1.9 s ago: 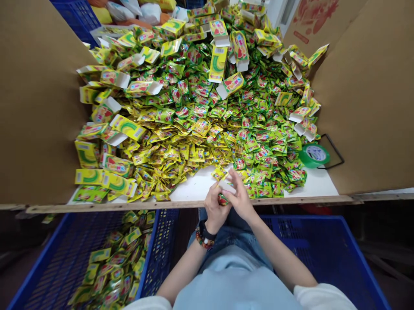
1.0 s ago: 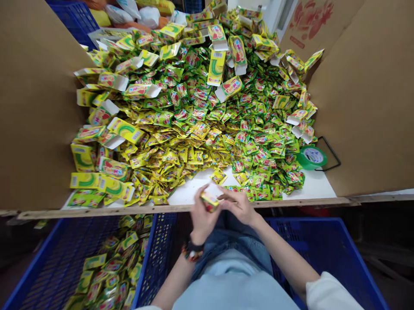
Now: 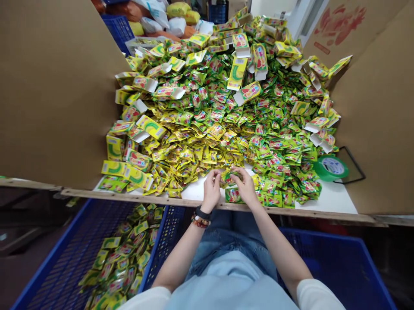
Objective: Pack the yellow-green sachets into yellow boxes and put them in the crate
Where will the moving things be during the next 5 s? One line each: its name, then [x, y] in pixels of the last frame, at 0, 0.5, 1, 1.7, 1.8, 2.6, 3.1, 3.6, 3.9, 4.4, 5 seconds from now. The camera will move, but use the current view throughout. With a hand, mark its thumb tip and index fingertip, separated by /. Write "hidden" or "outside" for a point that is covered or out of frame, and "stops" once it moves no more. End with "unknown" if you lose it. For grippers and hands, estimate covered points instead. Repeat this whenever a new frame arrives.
yellow watermelon-print box: [138, 177] [138, 177] [138, 177] [138, 177] [138, 177] [156, 161] [225, 175] [232, 187] [236, 193] [241, 198] [237, 198]
yellow watermelon-print box: [138, 160] [138, 160] [138, 160] [138, 160] hidden hidden hidden hidden [214, 184] stops
bunch of yellow-green sachets: [229, 177] [233, 181] [232, 182] [238, 182] [238, 182] [242, 185] [258, 179] [250, 179] [249, 182] [251, 187] hidden
left hand: [220, 174]/[222, 176] [235, 178]/[236, 173] [239, 188]/[234, 166] [137, 175]/[145, 164] [141, 170]/[148, 164] [160, 163]/[160, 146] [230, 182]/[225, 165] unknown
right hand: [234, 175]/[232, 174] [230, 194]/[227, 166] [233, 179]/[236, 170] [242, 181]/[242, 179] [241, 182]/[240, 179] [246, 184]/[245, 180] [263, 180]/[265, 176] [249, 177]/[244, 175] [251, 178]/[245, 178] [249, 180]/[245, 183] [239, 194]/[234, 194]

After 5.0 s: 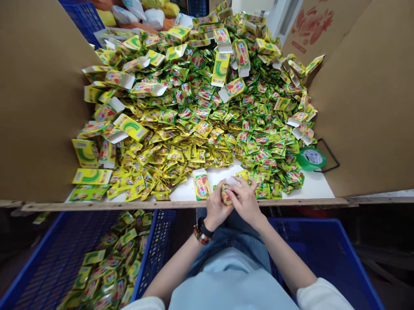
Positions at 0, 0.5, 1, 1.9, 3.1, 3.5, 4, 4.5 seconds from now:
yellow watermelon-print box: [227, 195] [228, 194] [228, 193] [95, 229] hidden hidden hidden hidden
yellow watermelon-print box: [202, 185] [202, 185] [202, 185] [202, 185] [202, 185] [201, 181] [213, 185] [219, 187]
bunch of yellow-green sachets: hidden hidden hidden hidden [229, 172] [235, 174] [221, 169] [216, 177]
left hand: [232, 197]/[225, 180] [233, 198]/[224, 181] [234, 198]/[225, 181] [132, 213]/[118, 210] [229, 181]/[229, 166] [207, 181]/[192, 172] [212, 187]/[203, 173] [223, 190]/[216, 178]
right hand: [229, 191]/[224, 192] [225, 193]/[222, 183] [229, 188]/[224, 180] [246, 168]/[246, 158] [236, 178]/[233, 180] [236, 172]/[232, 169] [225, 164]/[217, 165] [218, 175]/[213, 179]

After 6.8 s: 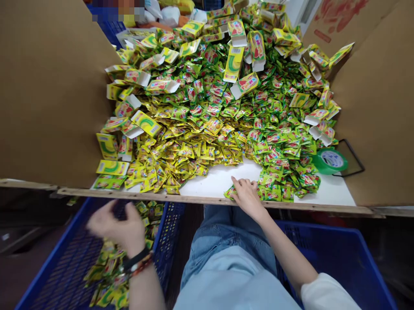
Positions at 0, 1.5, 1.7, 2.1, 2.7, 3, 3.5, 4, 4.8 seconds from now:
yellow watermelon-print box: [113, 168] [107, 169] [114, 167] [150, 161] [240, 190] [229, 190] stops
bunch of yellow-green sachets: [232, 192] [236, 186] [243, 183] [243, 177] [242, 184] hidden hidden hidden hidden
left hand: [145, 201]/[138, 195] [129, 171]/[126, 158] [119, 168]/[120, 164] [154, 167]/[144, 152] [237, 195]/[236, 179] [235, 191]/[230, 177] [234, 193]/[229, 177] [237, 195]/[230, 180] [233, 195]/[227, 183]
right hand: [232, 194]/[233, 178] [234, 188]/[231, 181] [244, 181]/[242, 175] [245, 177]/[245, 171] [242, 182]/[233, 179] [232, 184]/[224, 179] [233, 189]/[226, 177] [229, 191]/[225, 181] [229, 199]/[222, 186]

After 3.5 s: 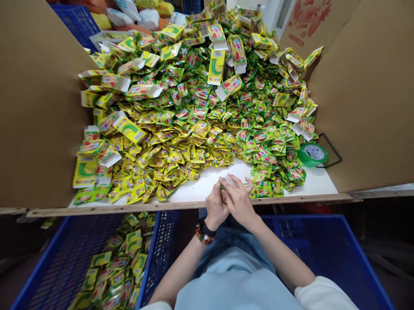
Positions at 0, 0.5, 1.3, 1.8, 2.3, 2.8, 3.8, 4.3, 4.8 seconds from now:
yellow watermelon-print box: [85, 171] [85, 171] [85, 171] [85, 171] [85, 171] [85, 171] [77, 160] [82, 153] [88, 146]
bunch of yellow-green sachets: hidden hidden hidden [233, 191] [232, 180] [223, 180] [235, 180] stops
left hand: [228, 194]/[222, 179] [231, 196]/[223, 181] [227, 196]/[220, 185] [153, 195]/[151, 193] [185, 173]/[182, 172] [175, 177]/[175, 175] [94, 171]/[73, 177] unknown
right hand: [226, 190]/[218, 179] [223, 193]/[218, 183] [223, 200]/[215, 188] [235, 190]/[228, 179] [235, 177]/[235, 177] [226, 180]/[226, 171] [240, 179]/[242, 174] [238, 180]/[239, 176] [235, 182]/[236, 177]

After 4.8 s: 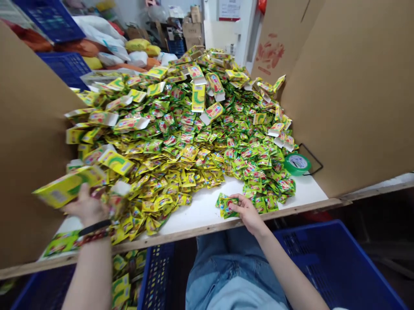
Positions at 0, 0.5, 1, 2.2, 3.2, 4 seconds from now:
yellow watermelon-print box: [70, 187] [203, 209] [220, 209] [223, 213] [222, 215] hidden
yellow watermelon-print box: [114, 201] [111, 223] stops
bunch of yellow-green sachets: [227, 205] [238, 197] [237, 195] hidden hidden hidden
left hand: [84, 188]/[69, 193] [206, 209]/[203, 205] [206, 206]/[206, 187] [229, 217]/[217, 200] [230, 220]/[220, 203] [176, 207]/[178, 200]
right hand: [228, 204]/[228, 198] [240, 193]/[239, 187] [235, 193]/[236, 186] [227, 210]/[224, 205] [220, 220]/[215, 204] [223, 200]/[221, 194]

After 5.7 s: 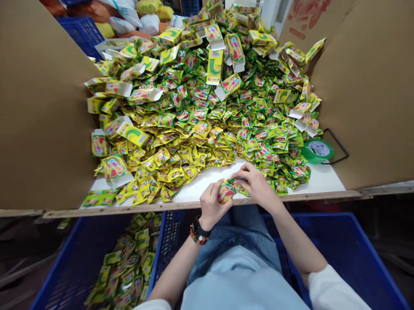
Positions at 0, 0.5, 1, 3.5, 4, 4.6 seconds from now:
yellow watermelon-print box: [115, 168] [115, 168] [115, 168] [116, 168] [121, 160] [237, 183]
left hand: [227, 197]/[224, 181] [232, 198]/[222, 181] [234, 197]/[225, 181] [120, 171]/[121, 160] [135, 171]/[128, 155] [236, 191]/[238, 175]
right hand: [235, 179]/[229, 180] [234, 185]/[233, 172] [226, 191]/[222, 181] [254, 173]/[259, 172] stops

